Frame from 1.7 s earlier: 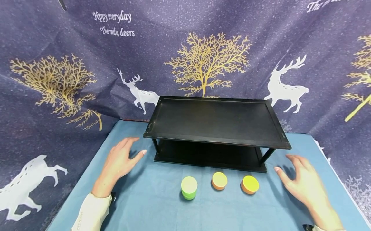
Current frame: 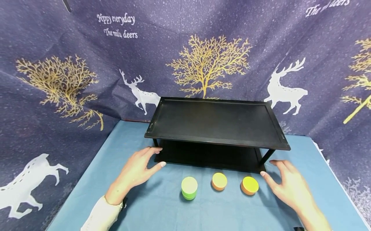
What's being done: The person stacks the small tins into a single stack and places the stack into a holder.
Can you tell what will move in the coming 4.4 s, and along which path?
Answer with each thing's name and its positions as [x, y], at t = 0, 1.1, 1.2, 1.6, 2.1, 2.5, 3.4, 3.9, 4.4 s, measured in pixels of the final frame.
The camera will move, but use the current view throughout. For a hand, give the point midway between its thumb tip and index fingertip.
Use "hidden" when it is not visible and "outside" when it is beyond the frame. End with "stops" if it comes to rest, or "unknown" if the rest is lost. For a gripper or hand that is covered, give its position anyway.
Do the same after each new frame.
left hand: [162, 157] [176, 169] [177, 170] [181, 176] [186, 183] [189, 186] [189, 191] stops
right hand: [267, 168] [259, 172] [259, 173] [255, 174] [252, 176] [247, 180] [244, 189] stops

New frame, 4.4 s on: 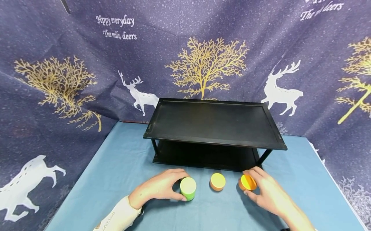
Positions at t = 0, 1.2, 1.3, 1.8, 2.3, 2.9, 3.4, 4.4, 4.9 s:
small orange tin: [248, 183] [241, 179] [240, 179] [233, 177] [228, 176] [219, 176] [213, 176] [202, 178] [197, 178]
right hand: [243, 186] [235, 182] [234, 182] [227, 180] [221, 179] [213, 178] [207, 178] [197, 180] [192, 179]

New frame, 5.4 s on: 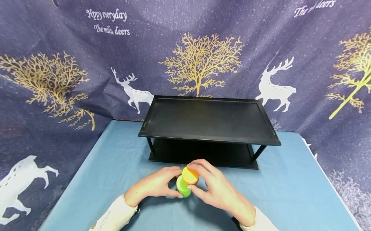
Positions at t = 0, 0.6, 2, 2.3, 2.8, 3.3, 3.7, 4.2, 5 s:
small orange tin: [190, 175] [187, 175] [184, 178] stops

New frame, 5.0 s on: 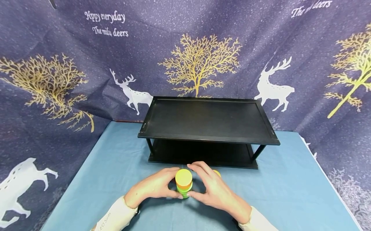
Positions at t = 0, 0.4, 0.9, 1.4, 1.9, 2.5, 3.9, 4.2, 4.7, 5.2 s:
right hand: [186, 181] [188, 183] [193, 182] [198, 181] [202, 179] [207, 179] unknown

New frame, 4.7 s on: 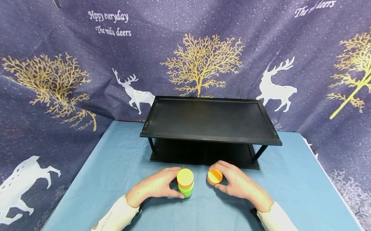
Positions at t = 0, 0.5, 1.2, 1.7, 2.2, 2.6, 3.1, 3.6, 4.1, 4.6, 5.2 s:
small orange tin: [215, 177] [214, 175] [213, 173] [213, 172] [213, 171] [212, 171] [212, 170] [212, 170] [211, 169] stops
right hand: [211, 181] [211, 179] [210, 176] [209, 175] [209, 174] [209, 173] [209, 173] [208, 172] stops

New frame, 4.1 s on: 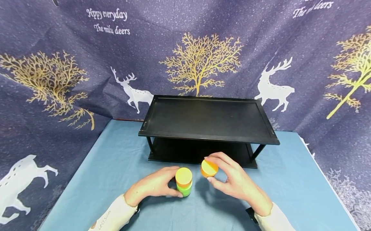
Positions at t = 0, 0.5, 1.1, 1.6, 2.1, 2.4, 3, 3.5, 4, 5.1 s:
small orange tin: [209, 168] [209, 167] [207, 167] [206, 168] [202, 166] [200, 167] [196, 166] [193, 167] [190, 167] [185, 170]

